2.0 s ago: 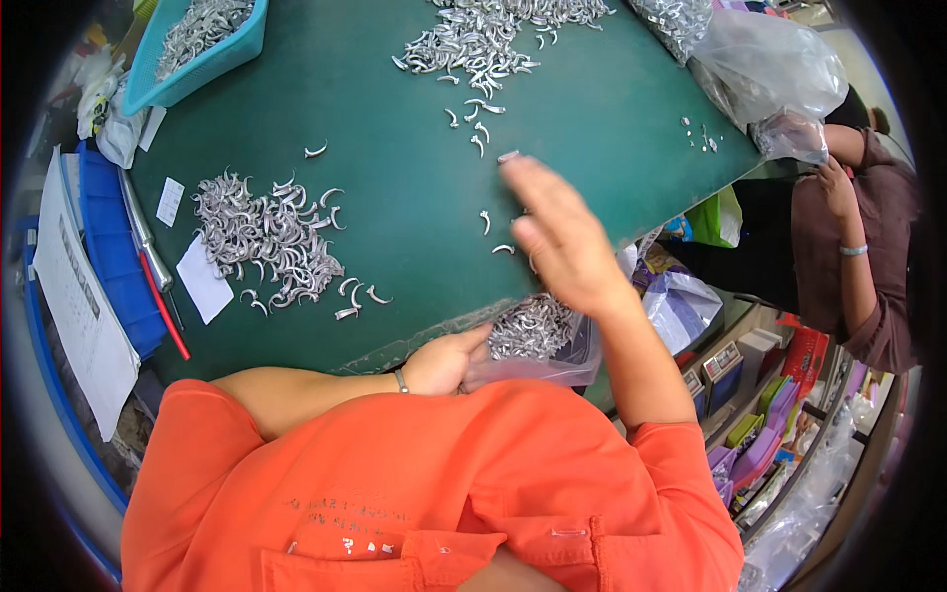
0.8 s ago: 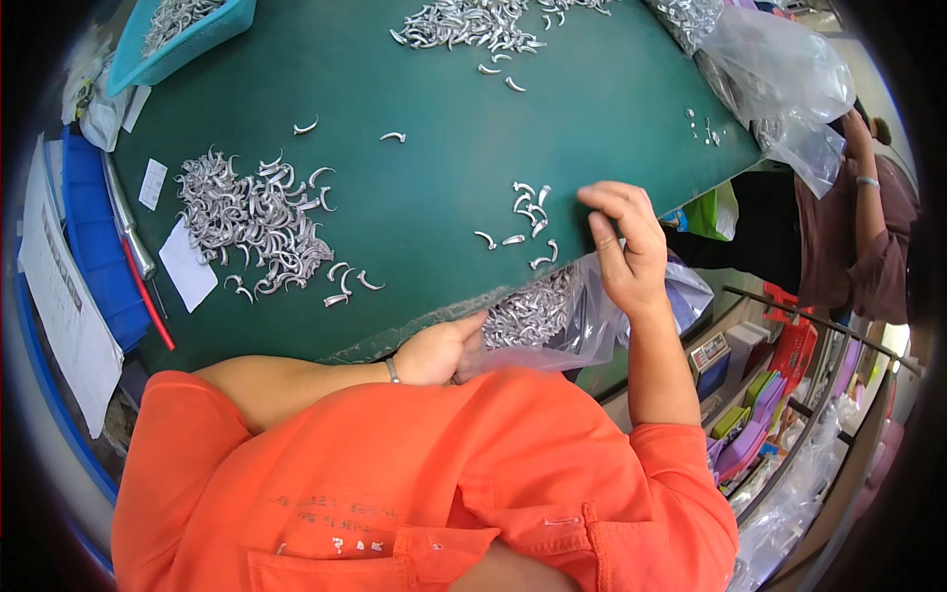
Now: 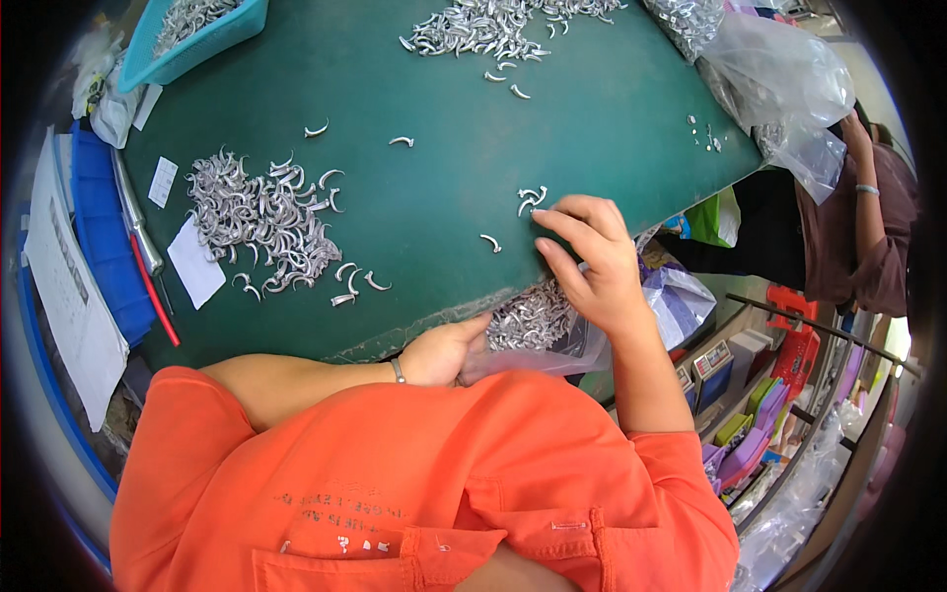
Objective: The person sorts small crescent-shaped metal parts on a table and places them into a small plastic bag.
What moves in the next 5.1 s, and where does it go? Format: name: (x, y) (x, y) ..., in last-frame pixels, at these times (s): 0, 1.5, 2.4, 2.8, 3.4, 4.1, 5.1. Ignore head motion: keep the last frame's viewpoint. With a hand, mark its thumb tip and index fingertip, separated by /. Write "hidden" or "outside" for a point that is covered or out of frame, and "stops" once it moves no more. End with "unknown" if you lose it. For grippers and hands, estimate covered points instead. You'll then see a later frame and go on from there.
clear plastic bag of metal parts: hidden (570, 324) (546, 322) (542, 323) (539, 326) (527, 337) (533, 334)
second bunch of crescent metal parts: hidden (487, 21) (521, 204) (516, 202) (510, 201) stops
right hand: (547, 257)/(544, 245) (451, 66)/(430, 47) (626, 226)/(616, 204) (583, 228)/(585, 203) (559, 266)/(557, 246) (534, 287)/(527, 260) (554, 232)/(550, 220)

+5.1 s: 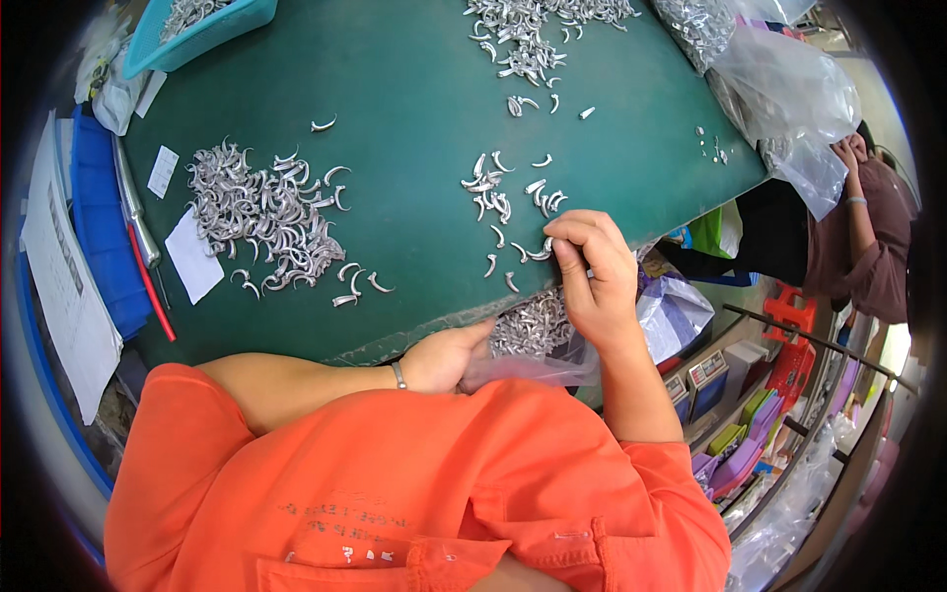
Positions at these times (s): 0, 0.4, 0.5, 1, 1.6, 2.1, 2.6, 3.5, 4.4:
clear plastic bag of metal parts: (533, 340) (525, 346) (518, 347) (532, 343) (546, 335) (524, 346) (554, 333) (555, 334) (542, 333)
second bunch of crescent metal parts: (511, 210) (506, 199) (506, 199) (496, 187) (514, 203) (501, 183) (501, 183) (508, 205) (530, 215)
left hand: (487, 318)/(505, 322) (493, 310)/(517, 315) (490, 308)/(512, 316) (492, 309)/(487, 330) (487, 313)/(504, 330) (493, 313)/(519, 320) (494, 315)/(507, 335) (499, 308)/(507, 340) (482, 305)/(467, 344)
right hand: (559, 239)/(555, 227) (540, 305)/(534, 284) (518, 298)/(514, 274) (517, 236)/(502, 221) (566, 215)/(565, 196) (538, 310)/(530, 301) (545, 189)/(538, 165) (559, 185)/(518, 169) (576, 381)/(588, 371)

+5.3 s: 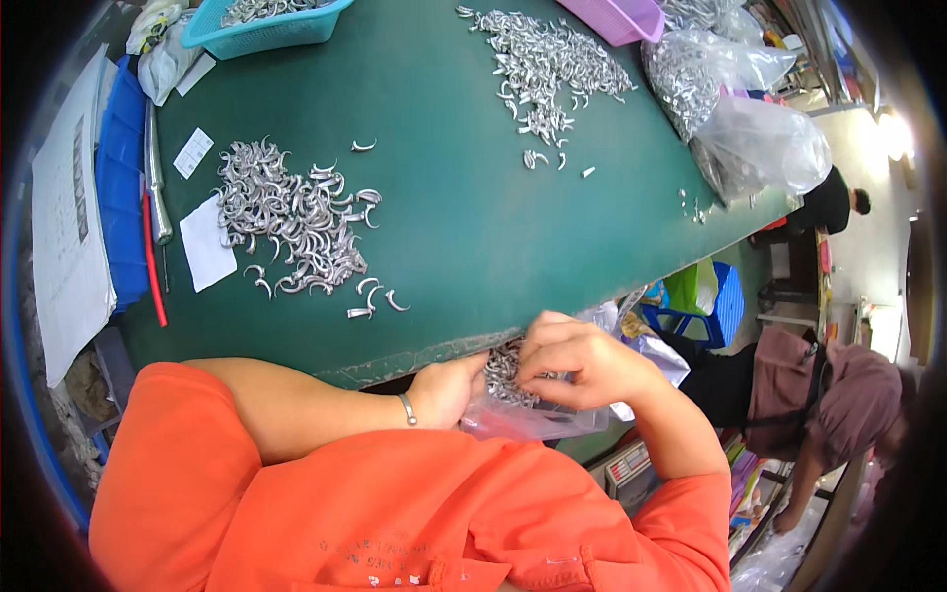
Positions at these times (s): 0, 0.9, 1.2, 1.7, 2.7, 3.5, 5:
clear plastic bag of metal parts: (518, 394) (539, 379) (521, 383) (514, 366) (530, 386) (539, 380) (541, 376)
right hand: (529, 362)/(526, 357) (595, 279)/(570, 250) (584, 342)/(563, 312) (588, 356)/(577, 333) (555, 333)/(550, 310) (559, 288)/(558, 267) (572, 200)/(555, 180)

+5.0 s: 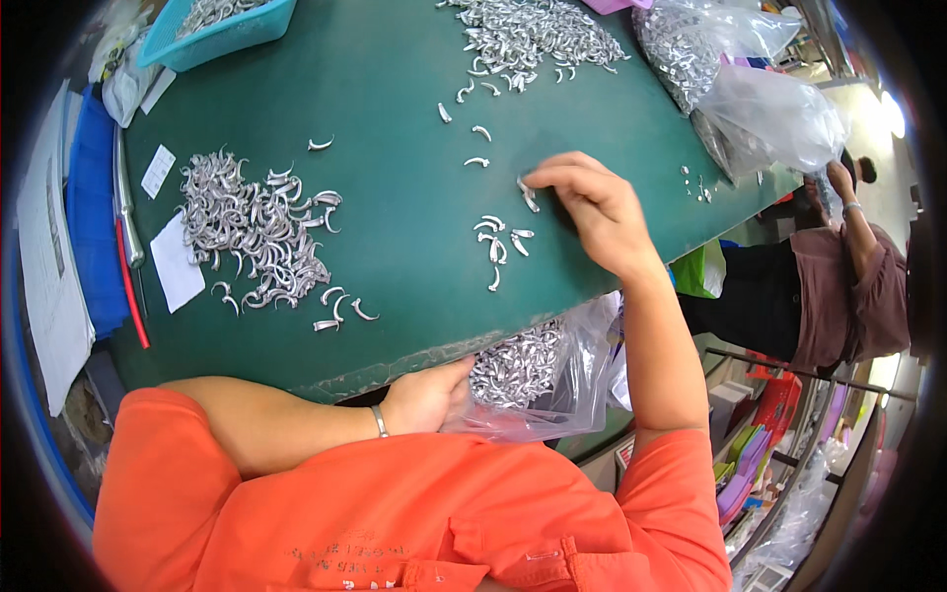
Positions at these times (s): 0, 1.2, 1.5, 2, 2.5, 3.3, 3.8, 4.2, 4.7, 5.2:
clear plastic bag of metal parts: (533, 376) (532, 375) (530, 379) (512, 405) (540, 369) (527, 375) (528, 375) (529, 373) (513, 389) (531, 373)
third bunch of crescent metal parts: (506, 229) (540, 245) (534, 247) hidden hidden hidden hidden hidden hidden hidden
fourth bunch of crescent metal parts: hidden hidden hidden hidden (526, 60) (516, 235) stops
right hand: (558, 184)/(537, 163) (572, 215)/(540, 192) (553, 241)/(526, 197) (509, 365)/(488, 357) (513, 112)/(494, 90) (593, 271)/(573, 229) (600, 263)/(589, 241) (578, 283)/(578, 267) (525, 342)/(524, 328) (581, 262)/(553, 236)

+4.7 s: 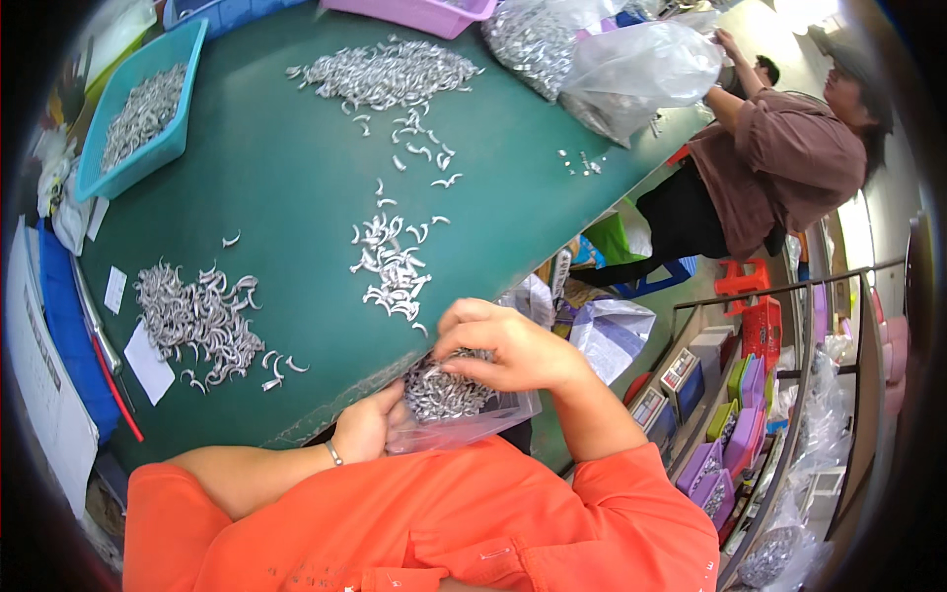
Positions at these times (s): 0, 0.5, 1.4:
clear plastic bag of metal parts: (459, 400) (470, 381) (467, 392)
left hand: (401, 374)/(387, 399) (407, 369)/(392, 399) (417, 378)/(401, 413)
right hand: (446, 354)/(438, 341) (477, 268)/(440, 255) (462, 326)/(435, 323)

